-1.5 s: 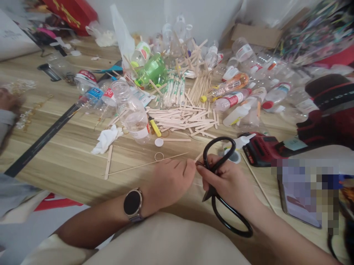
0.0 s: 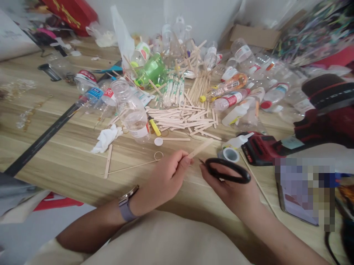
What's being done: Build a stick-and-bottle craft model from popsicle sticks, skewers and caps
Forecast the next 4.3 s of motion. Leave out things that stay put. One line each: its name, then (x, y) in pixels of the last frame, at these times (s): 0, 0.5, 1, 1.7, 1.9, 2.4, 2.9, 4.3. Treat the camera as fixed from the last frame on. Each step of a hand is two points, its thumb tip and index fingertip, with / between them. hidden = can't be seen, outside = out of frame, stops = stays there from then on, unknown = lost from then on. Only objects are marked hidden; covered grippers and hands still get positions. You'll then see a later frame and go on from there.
black-handled scissors: (218, 171) (212, 167) (215, 183) (195, 181) (196, 178) (211, 177) (213, 178) (217, 178)
wooden popsicle stick: (195, 153) (195, 158) (196, 159) (190, 162) (192, 161) (193, 159) (193, 161) (197, 159)
left hand: (189, 156)/(190, 167) (191, 163)/(190, 172) (189, 166)/(189, 170) (189, 164)/(179, 177) (189, 161)/(182, 173) (190, 160)/(184, 175) (192, 162)/(190, 175) (191, 162)/(188, 175)
right hand: (203, 167)/(201, 169) (201, 165)/(201, 170) (196, 164)/(202, 177) (202, 167)/(197, 165) (201, 166)/(197, 164) (198, 161)/(202, 174) (199, 160)/(205, 176) (202, 163)/(212, 180)

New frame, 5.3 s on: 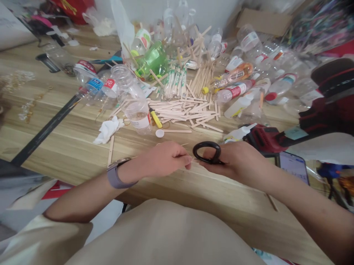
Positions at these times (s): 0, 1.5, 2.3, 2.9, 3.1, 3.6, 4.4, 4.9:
black-handled scissors: (207, 155) (205, 153) (207, 154) (208, 155) (208, 157) (211, 156) (213, 157) (215, 157)
right hand: (200, 162)/(204, 162) (193, 161)/(211, 166) (194, 162)/(208, 167) (194, 157)/(209, 163) (194, 159)/(208, 165) (194, 158)/(211, 166) (195, 158)/(216, 167) (195, 157)/(215, 168)

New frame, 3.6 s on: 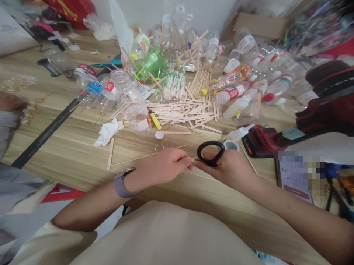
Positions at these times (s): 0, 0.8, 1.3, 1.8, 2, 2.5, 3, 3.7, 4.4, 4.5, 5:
black-handled scissors: (210, 157) (212, 158) (213, 158) (213, 163) (215, 160) (214, 161) (214, 171) (216, 170) (218, 169) (216, 171) (220, 169)
right hand: (193, 159)/(210, 167) (194, 159)/(215, 168) (194, 159)/(214, 169) (195, 162)/(211, 173) (195, 159)/(212, 171) (196, 160)/(212, 173) (197, 169)/(203, 175) (194, 158)/(199, 166) (196, 157)/(201, 166) stops

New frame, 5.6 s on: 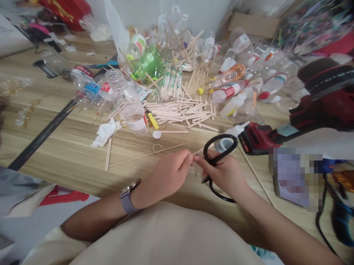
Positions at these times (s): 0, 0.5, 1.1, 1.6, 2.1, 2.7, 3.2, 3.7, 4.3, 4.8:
black-handled scissors: (215, 169) (219, 168) (214, 174) (212, 172) (212, 171) (217, 169) (199, 162) (205, 165) (217, 162) (217, 162)
wooden popsicle stick: (195, 154) (198, 152) (196, 152) (197, 149) (192, 148) (187, 150) (176, 147) (179, 146) hidden hidden
left hand: (192, 155)/(186, 168) (193, 155)/(189, 170) (190, 159)/(192, 167) (188, 149)/(190, 166) (186, 149)/(184, 165) (184, 149)/(177, 164) (172, 150)/(164, 163) (174, 156)/(175, 163) (181, 157)/(184, 159) (166, 150)/(167, 155)
right hand: (192, 155)/(194, 164) (198, 153)/(204, 169) (198, 158)/(205, 170) (196, 155)/(193, 161) (194, 150)/(193, 159) (202, 159)/(200, 156) (192, 165)/(203, 160) (201, 167)/(206, 158) (233, 157)/(219, 169) unknown

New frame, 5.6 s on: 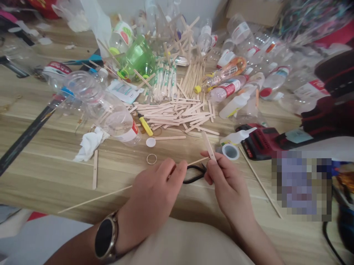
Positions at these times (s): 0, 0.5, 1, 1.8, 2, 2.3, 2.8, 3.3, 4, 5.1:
black-handled scissors: (201, 172) (201, 172) (201, 172) (201, 172) (201, 172) (201, 172) (201, 172) (201, 172) (201, 172) (209, 175)
wooden popsicle stick: (211, 154) (207, 157) (204, 160) (203, 170) (206, 174) (207, 182) (210, 194) (204, 196) (199, 196) (171, 162)
thin bamboo skewer: (136, 185) (134, 189) (135, 192) (138, 195) (141, 197) (139, 201) (145, 207) (146, 211) (147, 212) (128, 177)
left hand: (174, 173)/(183, 165) (175, 175)/(183, 168) (173, 176)/(184, 174) (185, 177)/(189, 180) (188, 182)/(196, 183) (187, 187)/(198, 187) (195, 192)/(205, 195) (193, 193)/(203, 201) (196, 196)/(213, 199) (165, 160)/(164, 163)
right hand: (209, 158)/(200, 153) (205, 161)/(196, 159) (203, 167)/(199, 169) (202, 177)/(195, 166) (207, 183)/(191, 174) (205, 189)/(191, 174) (204, 199)/(190, 181) (203, 204)/(185, 184) (199, 205)/(181, 189) (216, 180)/(210, 168)

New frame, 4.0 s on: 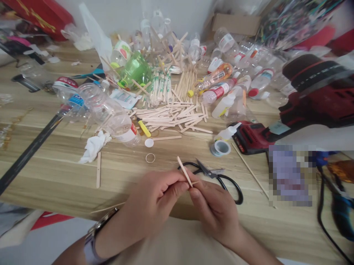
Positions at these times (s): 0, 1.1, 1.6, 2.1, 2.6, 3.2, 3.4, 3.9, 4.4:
black-handled scissors: (212, 176) (204, 170) (203, 168) (208, 161) (223, 159) (204, 174) (204, 172) (201, 173) (193, 172)
wooden popsicle stick: (189, 181) (168, 160) (164, 157) stops
thin bamboo skewer: (145, 197) (129, 176) (125, 166) stops
wooden popsicle stick: (167, 138) (167, 138) (167, 138) (169, 137) (191, 167) (186, 176) (186, 178) (185, 179) (176, 178)
left hand: (187, 181)/(202, 184) (163, 158)/(162, 162) (160, 150)/(159, 154) (164, 136)/(164, 140) (179, 165)/(184, 169) (178, 192)/(180, 190) (179, 193)/(180, 191) (178, 194)/(178, 192) (170, 187)/(171, 185)
right hand: (190, 189)/(174, 176) (211, 175)/(205, 165) (218, 173)/(206, 165) (216, 163)/(213, 165) (215, 159)/(219, 170) (203, 176)/(206, 179) (202, 175)/(204, 174) (208, 174)/(205, 176) (206, 170)/(199, 175)

